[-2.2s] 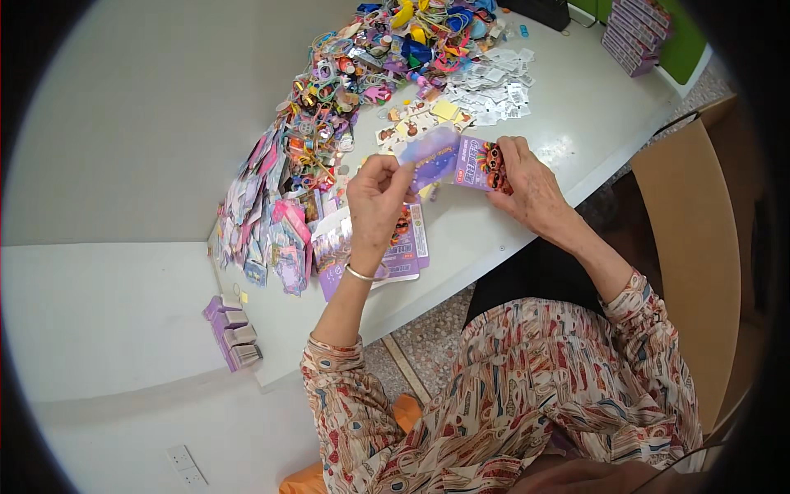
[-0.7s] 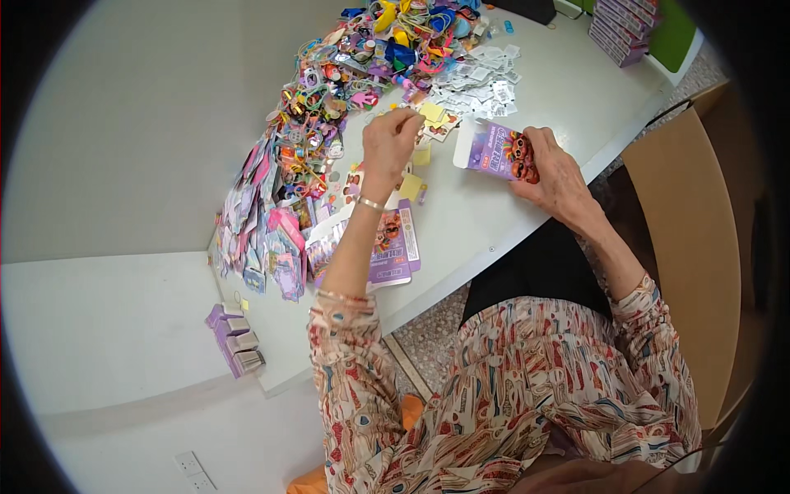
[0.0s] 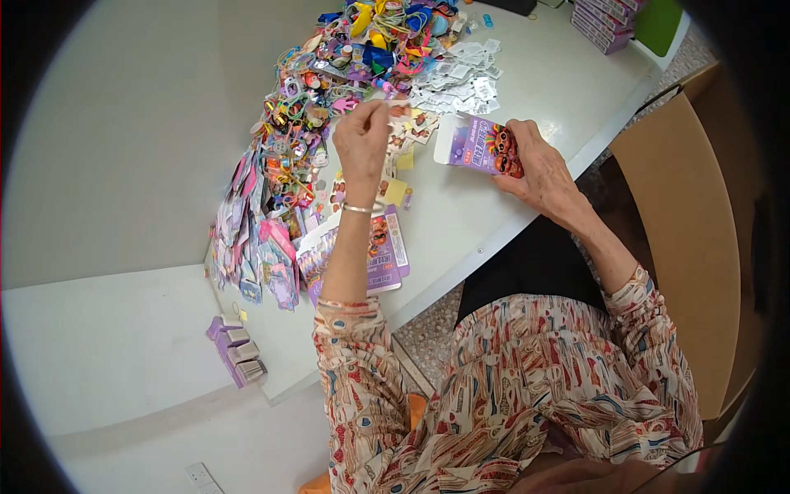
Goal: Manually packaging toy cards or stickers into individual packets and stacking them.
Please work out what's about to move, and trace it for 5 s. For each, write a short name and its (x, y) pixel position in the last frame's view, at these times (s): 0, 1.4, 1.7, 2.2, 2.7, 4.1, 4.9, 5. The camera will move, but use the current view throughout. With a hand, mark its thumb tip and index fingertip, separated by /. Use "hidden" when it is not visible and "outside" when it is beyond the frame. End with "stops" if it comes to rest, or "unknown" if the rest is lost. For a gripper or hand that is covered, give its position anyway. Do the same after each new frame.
purple cartoon-printed box: (485, 146) (522, 133) (546, 124) (546, 126) (533, 129) (517, 137) stops
small white printed tag: hidden hidden hidden hidden (468, 105) (471, 125) (478, 129) hidden
left hand: (390, 108)/(387, 104) (398, 187)/(396, 181) (446, 138)/(444, 129) (448, 109)/(447, 108) (460, 99)/(461, 101) (461, 117)/(465, 124) (450, 110)/(448, 105) (469, 122)/(465, 114)
right hand: (504, 177)/(510, 130) (537, 165)/(549, 120) (556, 155)/(571, 114) (558, 158)/(572, 117) (545, 162)/(558, 118) (529, 169)/(542, 128) stops

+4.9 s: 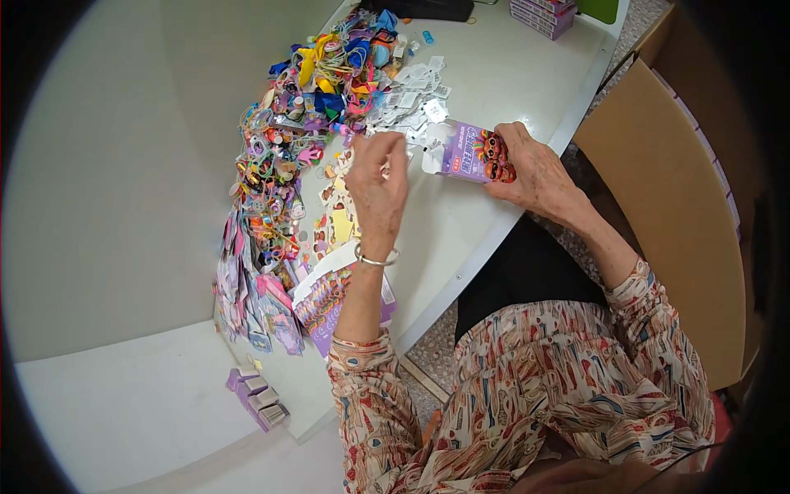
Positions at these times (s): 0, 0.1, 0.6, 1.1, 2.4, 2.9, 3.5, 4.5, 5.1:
purple cartoon-printed box: (478, 153) (472, 156) (464, 158) (439, 173) (423, 167) (423, 169) (421, 169) (420, 171) (419, 177)
pink hand-shaped toy: (310, 153) (310, 153) (310, 153) (310, 153) (315, 152) (324, 184) (317, 172) hidden hidden
left hand: (399, 147)/(396, 142) (419, 155)/(415, 146) (416, 156)/(411, 145) (299, 205)/(290, 212) (314, 150)/(300, 155) (321, 190)/(317, 186) (315, 177)/(312, 176) (380, 187)/(366, 168) (348, 172)/(345, 167)
right hand: (494, 184)/(499, 138) (490, 185)/(496, 137) (474, 189)/(481, 136) (450, 204)/(459, 151) (438, 194)/(443, 144) (439, 196)/(442, 146) (437, 198)/(439, 151) stops

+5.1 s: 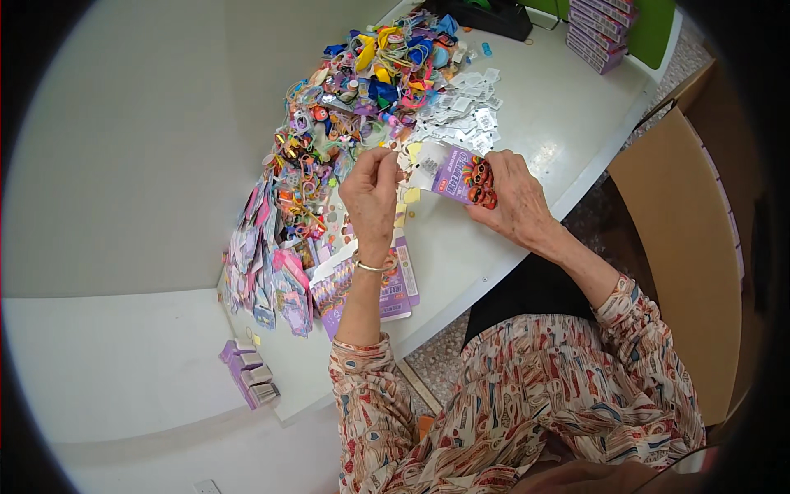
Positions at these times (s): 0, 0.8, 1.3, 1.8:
left hand: (399, 160)/(396, 155) (421, 187)/(421, 174) stops

